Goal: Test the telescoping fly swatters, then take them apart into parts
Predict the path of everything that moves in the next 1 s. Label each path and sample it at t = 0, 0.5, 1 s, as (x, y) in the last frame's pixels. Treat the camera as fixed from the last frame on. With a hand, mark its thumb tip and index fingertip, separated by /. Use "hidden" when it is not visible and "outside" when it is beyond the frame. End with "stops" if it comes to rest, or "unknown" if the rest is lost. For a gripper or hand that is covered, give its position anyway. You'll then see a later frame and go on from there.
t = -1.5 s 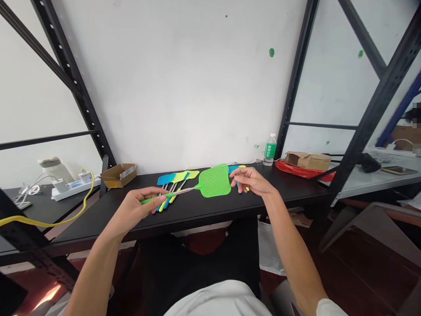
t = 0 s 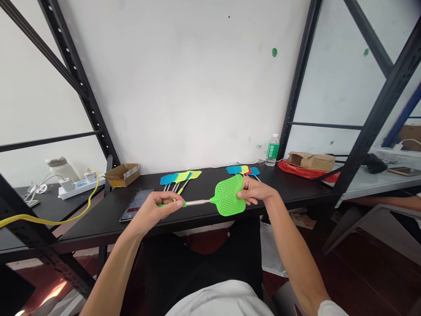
green telescoping fly swatter: (212, 200) (220, 202) (218, 183)
left hand: (183, 202)/(182, 207) (190, 203)/(189, 216) (191, 193)/(194, 197)
right hand: (238, 196)/(249, 203) (255, 194)/(245, 201) (217, 205)/(204, 201)

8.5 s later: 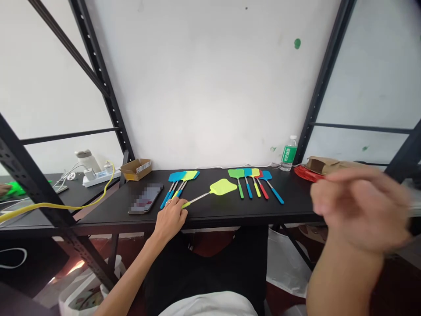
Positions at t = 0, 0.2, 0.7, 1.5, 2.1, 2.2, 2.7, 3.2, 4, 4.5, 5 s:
yellow telescoping fly swatter: (210, 192) (220, 189) (223, 188) (226, 193) (223, 186) (221, 184) (216, 185) (214, 191) (211, 181) (216, 185) (224, 191)
left hand: (182, 208)/(187, 204) (182, 201)/(191, 197) (187, 199)/(190, 196) (190, 202)/(194, 204) (189, 200)/(192, 195) (188, 198)/(190, 194) (185, 199)/(190, 197) (187, 200)/(191, 197) (175, 195)/(180, 189) (178, 199)/(183, 193) (183, 204)/(187, 199)
right hand: (358, 186)/(331, 181) (266, 168)/(262, 164) (249, 188)/(244, 181) (248, 194)/(243, 192) (241, 180)/(241, 172) (238, 179)/(245, 160) (221, 189)/(218, 185) (220, 192)/(220, 196) (234, 184)/(232, 167) (248, 177)/(245, 177) (254, 171)/(251, 172)

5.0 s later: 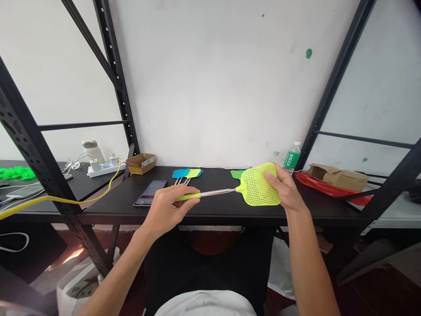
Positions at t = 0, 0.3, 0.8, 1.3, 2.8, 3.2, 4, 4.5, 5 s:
yellow telescoping fly swatter: (235, 190) (220, 194) (211, 204) (207, 192) (209, 200) (211, 200) (210, 198) stops
left hand: (196, 198)/(198, 195) (200, 201)/(205, 197) (213, 206)/(208, 217) (207, 196)/(208, 206) (209, 203)/(214, 207) (212, 203)/(215, 206) (208, 201)/(212, 201) (208, 200)/(210, 208) (207, 201)/(209, 199)
right hand: (265, 173)/(260, 173) (245, 186)/(244, 174) (234, 197)/(228, 179) (232, 190)/(224, 177) (236, 193)/(230, 193) (238, 192)/(232, 191) (238, 189)/(235, 190) (241, 188)/(238, 190) (239, 185)/(237, 191)

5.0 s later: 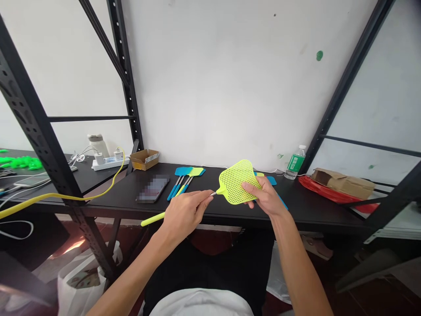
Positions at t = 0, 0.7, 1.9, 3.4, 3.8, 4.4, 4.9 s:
yellow telescoping fly swatter: (213, 194) (222, 194) (240, 189) (239, 185) (247, 189) (260, 188) (235, 179)
left hand: (211, 199)/(213, 198) (224, 201)/(224, 213) (218, 204)/(212, 217) (206, 200)/(199, 210) (195, 198)/(191, 206) (167, 192)/(158, 198) (145, 170)/(145, 171)
right hand: (244, 185)/(241, 191) (222, 191)/(218, 199) (275, 165)/(270, 172) (277, 164)/(270, 174) (307, 172)/(301, 179) (328, 186)/(321, 187) (314, 176)/(309, 177)

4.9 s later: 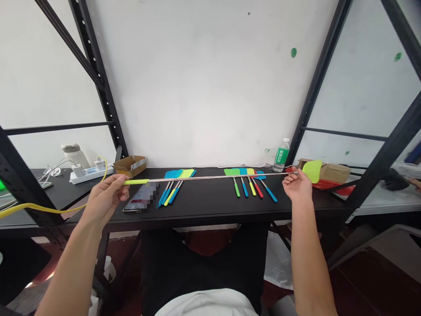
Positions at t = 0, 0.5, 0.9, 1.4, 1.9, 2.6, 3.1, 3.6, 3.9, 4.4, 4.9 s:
yellow telescoping fly swatter: (224, 177) (218, 177) (206, 178) (181, 189) (185, 191) (199, 185) (214, 188) (219, 186) (225, 185) (224, 184) (221, 188)
left hand: (128, 178)/(129, 180) (114, 179)/(112, 177) (115, 175)/(119, 181) (82, 185)/(85, 193) (89, 186)/(89, 195) (127, 177)/(130, 185) (127, 180)/(128, 190) (146, 184)/(139, 195) (165, 187)/(162, 193) (168, 187)/(164, 194) (184, 190)/(181, 194)
right hand: (298, 167)/(294, 168) (305, 172)/(295, 171) (298, 168)/(293, 169) (293, 179)/(289, 174) (296, 180)/(294, 178) (280, 178)/(275, 172) (293, 177)/(291, 173) (279, 173)/(277, 169) (264, 174)/(260, 170) (261, 174)/(255, 169) (241, 179)/(234, 173)

